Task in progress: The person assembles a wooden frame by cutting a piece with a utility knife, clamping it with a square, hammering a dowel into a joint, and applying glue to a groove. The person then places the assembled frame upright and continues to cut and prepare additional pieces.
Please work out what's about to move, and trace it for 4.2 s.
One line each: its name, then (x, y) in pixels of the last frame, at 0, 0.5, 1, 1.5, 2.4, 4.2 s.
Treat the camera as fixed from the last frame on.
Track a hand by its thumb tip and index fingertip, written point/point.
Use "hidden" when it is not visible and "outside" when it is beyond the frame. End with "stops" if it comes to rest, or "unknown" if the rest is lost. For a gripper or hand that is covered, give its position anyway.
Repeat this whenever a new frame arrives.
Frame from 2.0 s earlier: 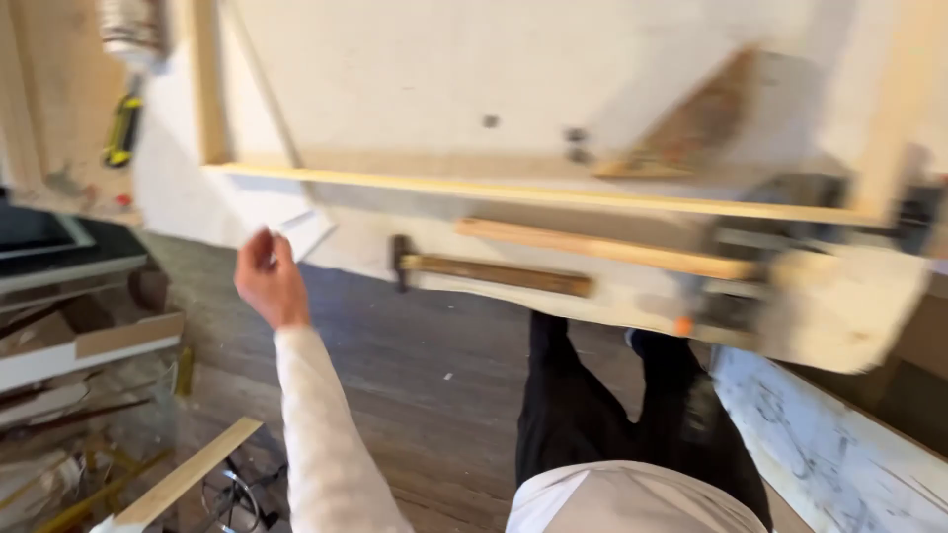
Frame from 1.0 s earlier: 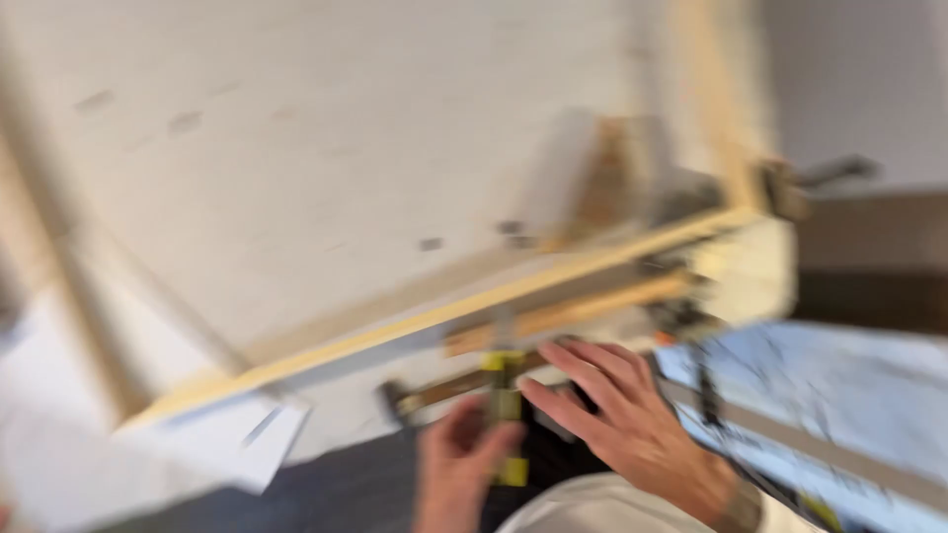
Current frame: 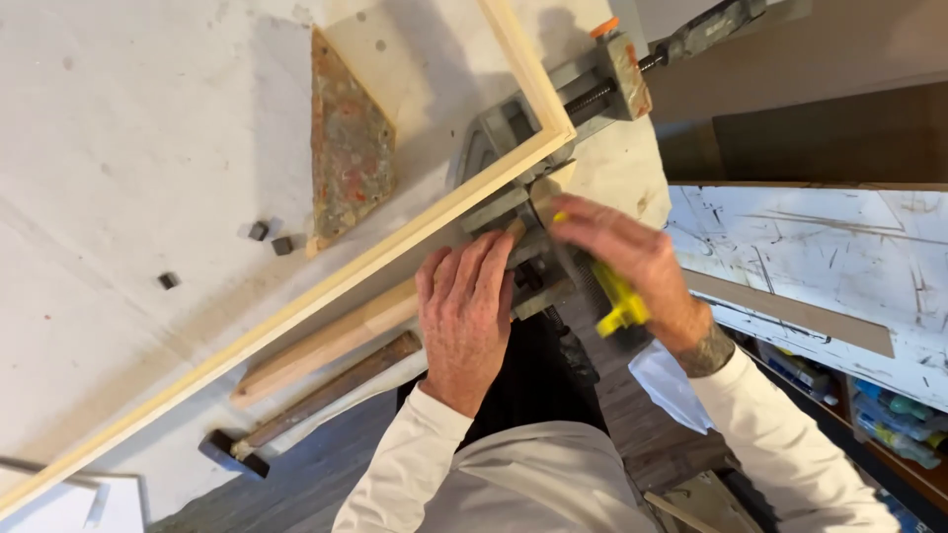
yellow and black utility knife: (604, 281) (617, 291) (631, 281) (657, 278) outside outside
rectangular wooden frame: (289, 315) (289, 315) (289, 315) (289, 315) (289, 315) (235, 402)
short wooden strip: (370, 320) (373, 326) (374, 316) (373, 318) (332, 478) (332, 478)
left hand: (500, 274)/(507, 235) (503, 274)/(500, 249) (510, 273)/(503, 253) (514, 275)/(507, 243) outside (270, 411)/(274, 403)
right hand: (570, 264)/(548, 239) (556, 264)/(534, 246) (587, 270)/(546, 261) (587, 281)/(571, 249) outside outside

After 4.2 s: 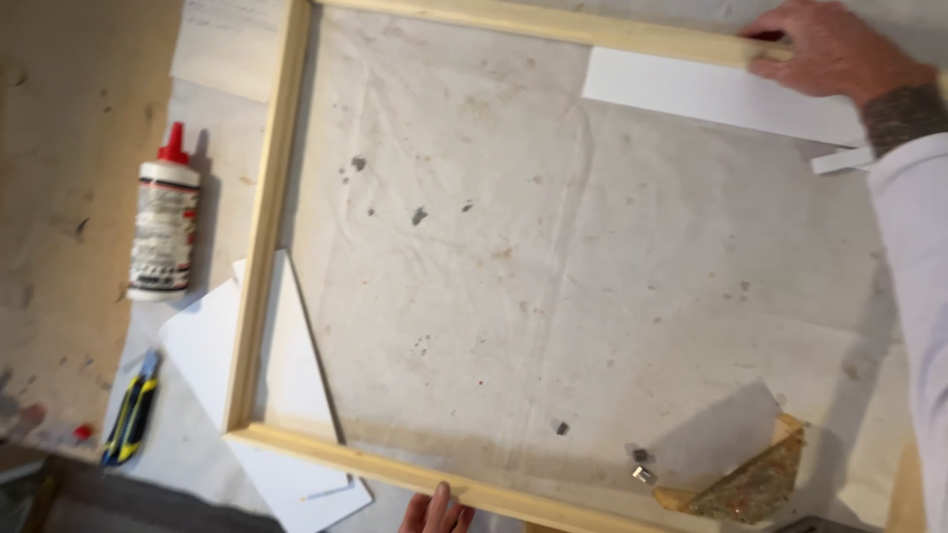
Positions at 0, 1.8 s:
left hand: (427, 494)/(428, 487) outside

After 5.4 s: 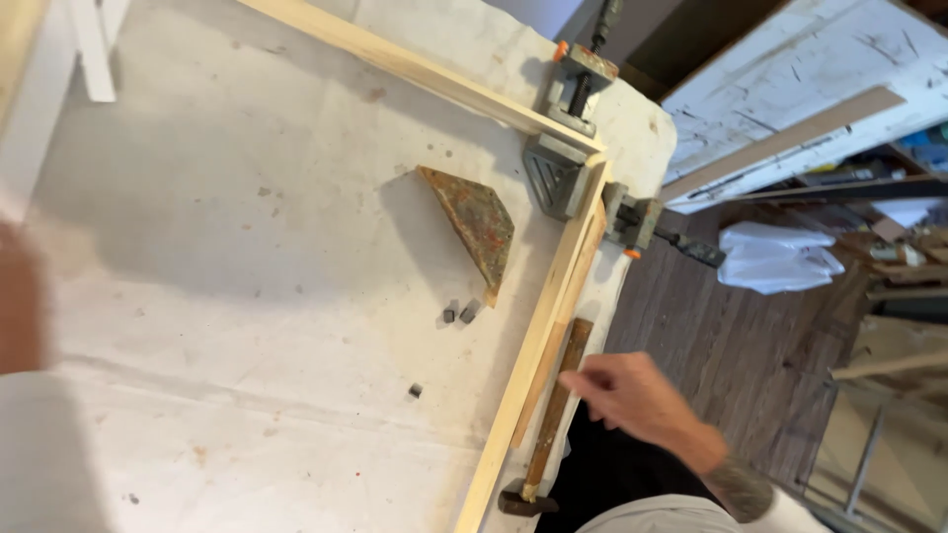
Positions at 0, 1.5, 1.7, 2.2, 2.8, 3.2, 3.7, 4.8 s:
paint-stained triangular square: (476, 225) (535, 160) (535, 156) (559, 147) (572, 155) (572, 155) (559, 151) (560, 156)
short wooden strip: (560, 326) (560, 326) (560, 326) (560, 326) (547, 302) (555, 248) (559, 253) (559, 259)
metal corner clamp with screw handles: (581, 169) (581, 169) (581, 169) (581, 169) (581, 169) (564, 160) (553, 169) (557, 161)
left hand: (17, 220)/(18, 260) (562, 172)/(495, 190) (557, 174)/(493, 183) (568, 179)/(504, 169) (558, 331)/(565, 309) (585, 257)/(586, 232) (597, 212)/(606, 187) (598, 210)/(605, 190)
right hand: (569, 383)/(579, 402) (691, 174)/(688, 181) (678, 170)/(673, 174) (666, 178)/(658, 178) (694, 254)/(678, 221) (679, 277)/(671, 242) (668, 255)/(666, 285) (674, 251)/(662, 268)

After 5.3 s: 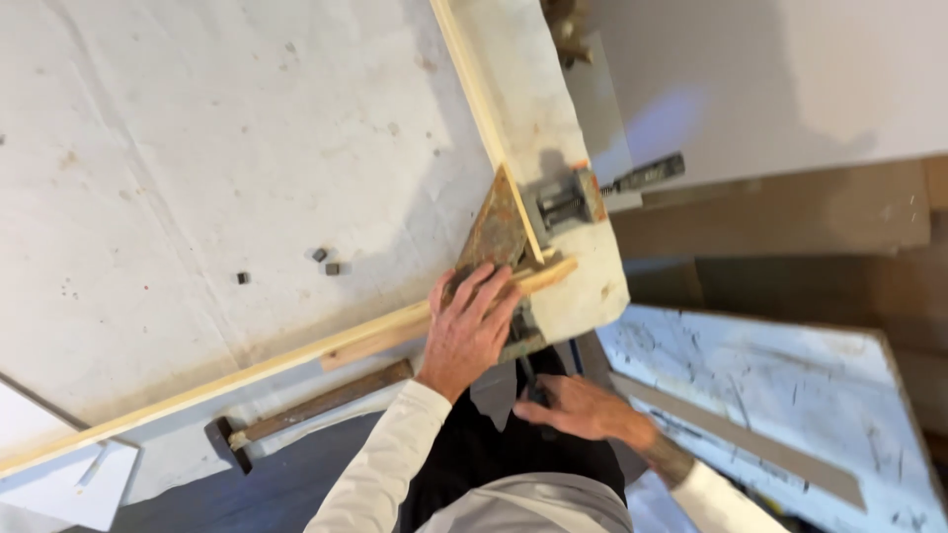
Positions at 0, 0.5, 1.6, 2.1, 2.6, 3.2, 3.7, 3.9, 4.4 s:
rectangular wooden frame: (267, 367) (257, 377) (305, 365) stops
short wooden strip: (449, 318) (445, 317) (451, 308) (458, 303) (453, 305) (445, 306) (456, 304) (460, 301) (444, 307)
left hand: (514, 303)/(520, 285) (537, 289)/(544, 250) (540, 279)/(531, 253) (543, 279)/(535, 257) (539, 277)/(532, 256) (539, 275)/(530, 255) (542, 276)/(535, 260) (538, 271)/(538, 260) (542, 268)/(539, 261)
right hand: (514, 388)/(546, 412) (475, 83)/(480, 84) (647, 206)/(636, 152) (664, 211)/(646, 165) (653, 180)/(662, 189) (652, 180)/(643, 164) (642, 171)/(680, 186) (628, 206)/(630, 185) (624, 205)/(633, 193)

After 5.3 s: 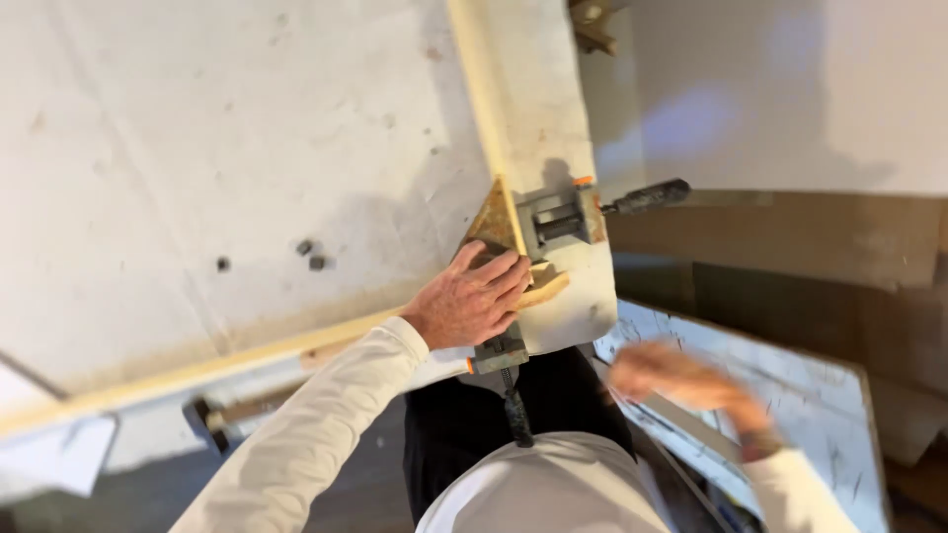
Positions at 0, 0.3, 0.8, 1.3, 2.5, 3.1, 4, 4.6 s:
rectangular wooden frame: (244, 360) (244, 360) (244, 360) (244, 360) (347, 321) (360, 320) (406, 348) (406, 348)
paint-stained triangular square: (493, 222) (499, 208) (495, 204) (493, 204) (482, 248) (482, 248) (486, 230) (484, 229)
short wooden strip: (437, 326) (527, 292) (428, 328) (428, 330) (431, 328) (429, 324) (466, 337) (476, 335)
metal corner clamp with screw handles: (541, 259) (534, 257) (523, 266) stops
left hand: (516, 313)/(522, 275) (519, 312)/(527, 275) (512, 310)/(524, 278) (514, 312)/(528, 277) (377, 327)/(392, 306) (385, 325)/(396, 306) (479, 317)/(527, 286) (480, 313)/(534, 287)
right hand: (594, 351)/(591, 352) (505, 388)/(502, 414) (520, 408)/(504, 408) (458, 353)/(555, 316) (484, 326)/(506, 307) (475, 329)/(502, 302) (502, 324)/(520, 305) (510, 328)/(519, 305)

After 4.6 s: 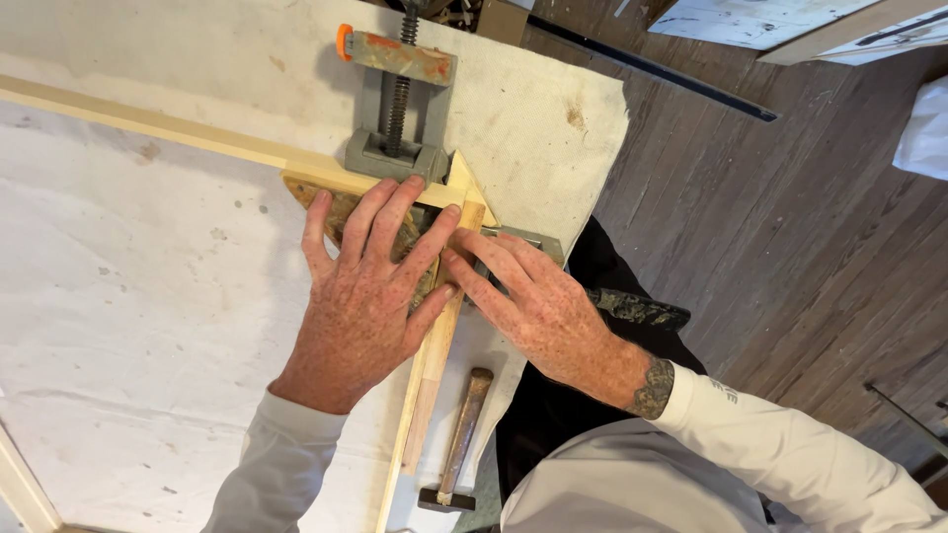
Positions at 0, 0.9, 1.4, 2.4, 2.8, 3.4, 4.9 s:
short wooden strip: (440, 338) (446, 329) (446, 327) (439, 332) (448, 327) (434, 344) (453, 278)
metal corner clamp with screw handles: (430, 178) (430, 178) (430, 178) (443, 195) (449, 192) (470, 192) (451, 184)
left hand: (450, 287)/(452, 211) (456, 278)/(460, 203) (456, 277)/(461, 204) (455, 278)/(458, 207) (461, 273)/(466, 204) (460, 273)/(460, 207) (475, 271)/(441, 188)
right hand: (478, 280)/(450, 255) (443, 352)/(439, 315) (442, 351)/(441, 309) (652, 324)/(644, 281) (659, 275)/(643, 332) (616, 319)/(644, 323) (544, 250)/(546, 190)

